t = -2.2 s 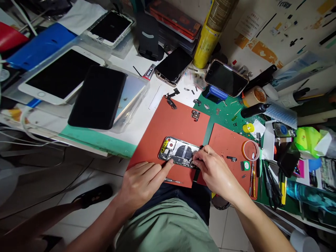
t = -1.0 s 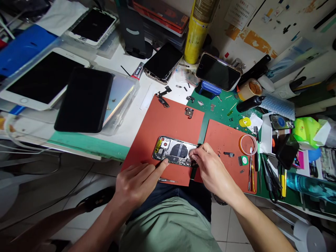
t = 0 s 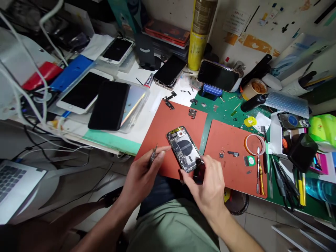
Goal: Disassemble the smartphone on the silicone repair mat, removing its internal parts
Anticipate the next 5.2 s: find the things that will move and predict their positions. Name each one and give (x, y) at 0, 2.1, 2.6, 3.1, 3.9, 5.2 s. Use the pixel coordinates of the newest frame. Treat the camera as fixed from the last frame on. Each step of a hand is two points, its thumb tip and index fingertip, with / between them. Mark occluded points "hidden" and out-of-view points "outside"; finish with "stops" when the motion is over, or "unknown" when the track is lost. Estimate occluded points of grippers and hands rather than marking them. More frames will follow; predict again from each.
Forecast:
silver screwdriver with red cap: (152, 157) hidden hidden (169, 176) (168, 176) (166, 176)
metal tweezers: (270, 179) (270, 179) hidden hidden (228, 196) (196, 194)
right hand: (187, 169)/(199, 155) (268, 181)/(262, 179) (275, 181)/(271, 182) unknown

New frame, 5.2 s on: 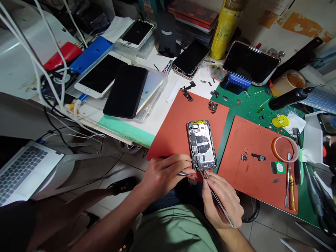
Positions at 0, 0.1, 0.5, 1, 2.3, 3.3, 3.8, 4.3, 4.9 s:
metal tweezers: (217, 200) (217, 199) (216, 199) (280, 221) (218, 199) (218, 188) hidden hidden hidden
small metal phone component: hidden hidden hidden hidden hidden hidden hidden (203, 157) (248, 143)
left hand: (192, 169)/(194, 168) (192, 169)/(193, 168) (193, 168)/(193, 166) (190, 168)/(192, 166) (190, 168)/(194, 166) (190, 168)/(192, 166) (190, 170)/(192, 167) (185, 168)/(189, 167) (187, 168)/(191, 168)
right hand: (205, 182)/(206, 181) (205, 182)/(205, 181) (205, 182)/(203, 181) (280, 208)/(256, 222) (213, 195)/(216, 197) (217, 195)/(224, 195) (217, 167)/(211, 168) (198, 158)/(197, 159) (247, 144)/(245, 151)

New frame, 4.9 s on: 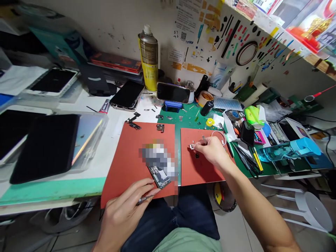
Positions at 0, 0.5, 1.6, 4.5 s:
silver screwdriver with red cap: (142, 200) (142, 200) (149, 203) (196, 217)
small metal phone component: (192, 146) (204, 141) (204, 146) (204, 146)
left hand: (151, 192)/(155, 190) (151, 191)/(154, 189) (154, 192)/(156, 188) (188, 222)/(197, 212)
right hand: (193, 147)/(194, 152) (205, 141)/(205, 145) (177, 172)/(179, 170) (204, 217)/(200, 212)

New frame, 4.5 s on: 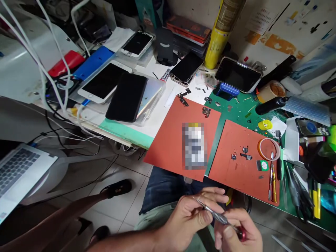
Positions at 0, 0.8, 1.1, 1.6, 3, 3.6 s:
silver screwdriver with red cap: (220, 218) (241, 174) (247, 183) (240, 184) (217, 141) (217, 141)
left hand: (215, 221)/(224, 216) (192, 169)/(196, 165) (191, 171)/(193, 166) (186, 170)/(181, 167) unknown
right hand: (229, 225)/(224, 215) (245, 172)/(251, 174) (250, 182)/(262, 177) (233, 184)/(248, 180) (270, 181)/(261, 174) (286, 189)/(275, 188)

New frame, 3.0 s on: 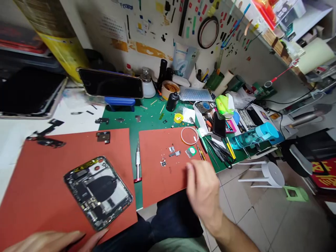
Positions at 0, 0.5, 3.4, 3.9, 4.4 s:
gold precision screwdriver: (202, 153) (207, 158) (197, 134) (162, 197) (133, 210)
right hand: (192, 168)/(187, 166) (210, 161)/(208, 164) (184, 111)/(189, 123) (153, 202)/(147, 201) (134, 212)/(113, 216)

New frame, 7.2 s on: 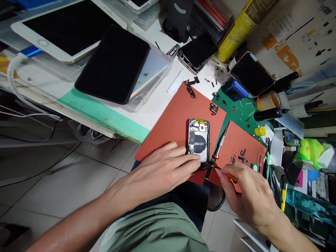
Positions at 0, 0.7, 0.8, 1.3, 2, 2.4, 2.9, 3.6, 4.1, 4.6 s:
gold precision screwdriver: (229, 176) (230, 175) (230, 175) (230, 173) (230, 173) (238, 170) (254, 194) (250, 210) (254, 211) (308, 226)
left hand: (191, 168)/(200, 165) (192, 170)/(201, 164) (192, 170)/(201, 164) (193, 170)/(201, 163) (194, 171)/(201, 163) (203, 173)/(205, 166) (221, 166)/(223, 170) (252, 157)/(247, 159) (248, 164)/(245, 166) (253, 163)/(248, 165)
right hand: (224, 173)/(220, 175) (224, 172)/(223, 174) (224, 172)/(222, 174) (225, 173)/(223, 173) (225, 173)/(224, 172) (235, 169)/(241, 168) (258, 189)/(257, 192) (256, 207)/(250, 209) (257, 208)/(254, 210) (314, 227)/(310, 225)

